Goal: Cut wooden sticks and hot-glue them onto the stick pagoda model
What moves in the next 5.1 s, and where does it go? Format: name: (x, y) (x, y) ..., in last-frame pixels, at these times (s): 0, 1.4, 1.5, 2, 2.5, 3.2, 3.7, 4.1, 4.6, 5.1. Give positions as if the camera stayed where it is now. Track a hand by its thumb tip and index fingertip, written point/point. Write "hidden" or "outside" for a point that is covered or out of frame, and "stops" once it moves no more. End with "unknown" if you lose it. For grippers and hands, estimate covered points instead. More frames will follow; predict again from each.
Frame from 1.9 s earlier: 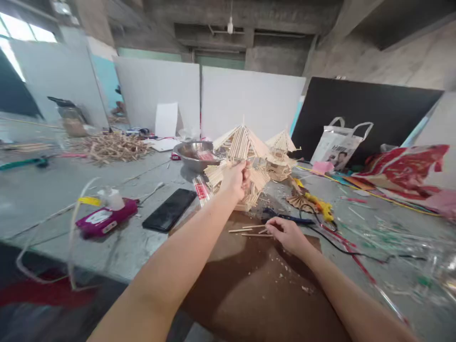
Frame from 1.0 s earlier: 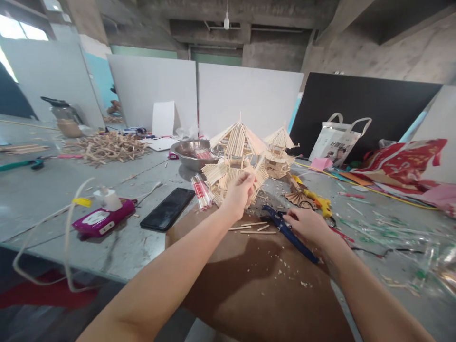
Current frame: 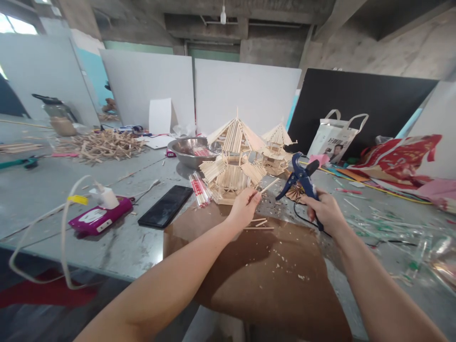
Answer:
blue-handled cutters: (302, 181) (274, 199) (273, 203) (272, 202) (272, 203) (272, 204) (272, 205) (271, 204) (273, 205) (275, 207)
thin wooden stick: (269, 185) (263, 179) (267, 183) (273, 189) (272, 190) (272, 190) (272, 190) (273, 190) (275, 192) (277, 195)
left hand: (261, 195)/(261, 202) (258, 189)/(256, 197) (260, 193)/(260, 199) (262, 199)/(265, 203) (263, 198)/(267, 202) (265, 200)/(266, 207) (264, 199)/(266, 207) (262, 200)/(262, 207) (268, 200)/(264, 210) (267, 205)/(262, 214)
right hand: (301, 198)/(301, 197) (277, 216)/(275, 201) (276, 218)/(274, 201) (274, 217)/(276, 200) (273, 217)/(277, 202) (274, 218)/(275, 208) stops

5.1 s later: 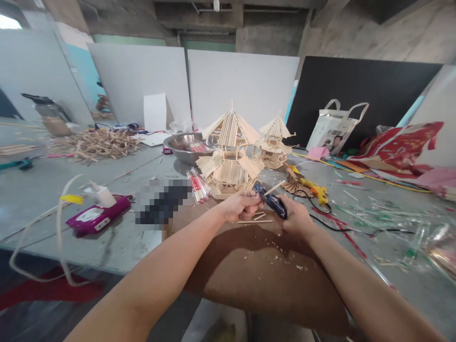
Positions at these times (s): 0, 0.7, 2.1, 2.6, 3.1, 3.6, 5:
thin wooden stick: (273, 188) (272, 182) (273, 187) (273, 184) (275, 186) (268, 186) (279, 204)
left hand: (263, 199)/(259, 208) (262, 192)/(264, 198) (263, 195)/(261, 204) (263, 193)/(261, 202) (265, 195)/(262, 205) (261, 194)/(257, 205) (258, 203)/(252, 207)
right hand: (273, 213)/(272, 203) (271, 212)/(271, 202) (273, 213)/(273, 201) (272, 212)/(273, 203) (278, 212)/(274, 191) (278, 212)/(286, 197) (277, 196)/(275, 197)

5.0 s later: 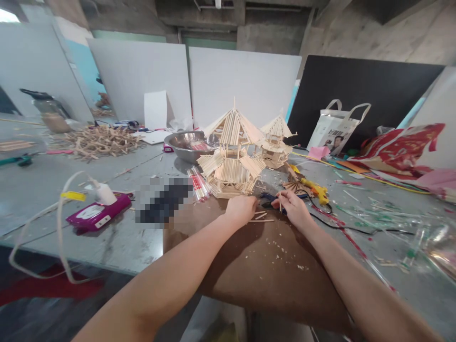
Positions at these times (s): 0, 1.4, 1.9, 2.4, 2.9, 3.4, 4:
thin wooden stick: (280, 203) (235, 150) (235, 146) (235, 144) stops
left hand: (259, 202)/(253, 206) (243, 148)/(241, 153) (242, 143)/(241, 147) (241, 141)/(241, 145) stops

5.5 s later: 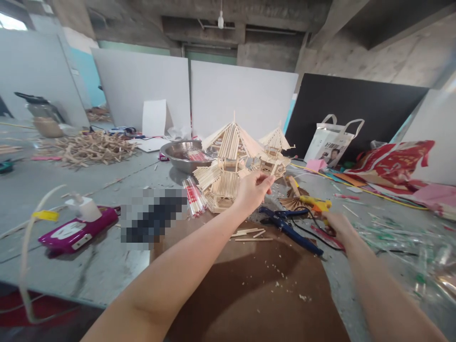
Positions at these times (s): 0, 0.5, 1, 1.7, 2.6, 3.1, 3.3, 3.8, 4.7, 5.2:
yellow hot glue gun: hidden (331, 185) (311, 193) (302, 195) (301, 195) (307, 193) (309, 192) (310, 192) (316, 190) (316, 193)
thin wooden stick: (274, 170) (274, 173) (273, 173) (273, 174) (273, 173) (275, 173) (274, 173) (275, 173) (271, 171) (242, 161)
left hand: (274, 178)/(271, 185) (271, 184)/(270, 187) (266, 184)/(265, 186) (265, 184)/(264, 186) (264, 183)/(263, 185) (264, 183)/(263, 185) (265, 184)/(263, 186) (265, 184)/(264, 186) (267, 180)/(264, 185) (247, 161)/(245, 168)

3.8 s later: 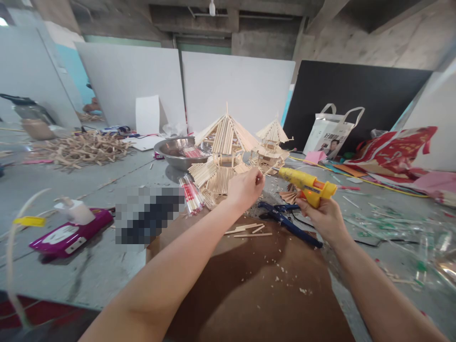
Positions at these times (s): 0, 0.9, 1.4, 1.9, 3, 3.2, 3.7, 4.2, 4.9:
thin wooden stick: (271, 167) (267, 165) (237, 156) (233, 154) (232, 155) (232, 155) (231, 154) (231, 155) hidden
left hand: (261, 179)/(261, 180) (263, 175)/(261, 179) (242, 155)/(240, 163) (238, 154)/(236, 159) (236, 153)/(233, 159) (235, 153)/(234, 157) (230, 151)/(236, 157) (232, 152)/(235, 159) (280, 207)/(271, 213)
right hand: (297, 200)/(298, 197) (303, 195)/(306, 190) (303, 195)/(306, 192) (302, 196)/(305, 194) (301, 196)/(304, 196) (301, 196)/(304, 196) (301, 197)/(304, 196) (301, 197)/(303, 194) (301, 198)/(306, 197)

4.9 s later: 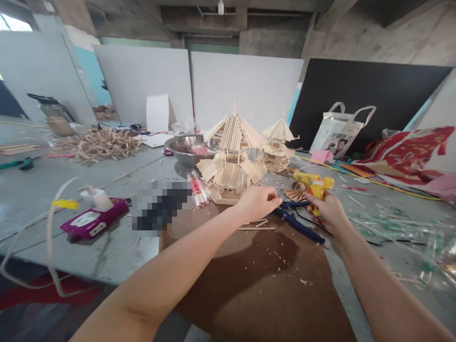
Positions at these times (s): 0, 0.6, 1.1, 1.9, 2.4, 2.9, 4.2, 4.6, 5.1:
yellow hot glue gun: (315, 185) (312, 187) (323, 196) (318, 198) (322, 205) stops
short wooden stick: hidden hidden (262, 223) (268, 211) (270, 212) (273, 214) (270, 213) (273, 208) (242, 161)
left hand: (283, 201)/(275, 207) (261, 226)/(258, 226) (260, 226)/(258, 227) (265, 210)/(264, 213) (273, 211)/(269, 214) (252, 215)/(252, 215) (271, 213)/(268, 220) (270, 214)/(268, 223) (248, 166)/(251, 172)
right hand: (305, 194)/(310, 194) (302, 196)/(307, 195) (315, 197)/(319, 199) (317, 198)/(319, 196) (270, 215)/(267, 214) (275, 216)/(271, 214) (274, 214)/(269, 211) (279, 207)/(277, 200) (280, 211)/(275, 210)

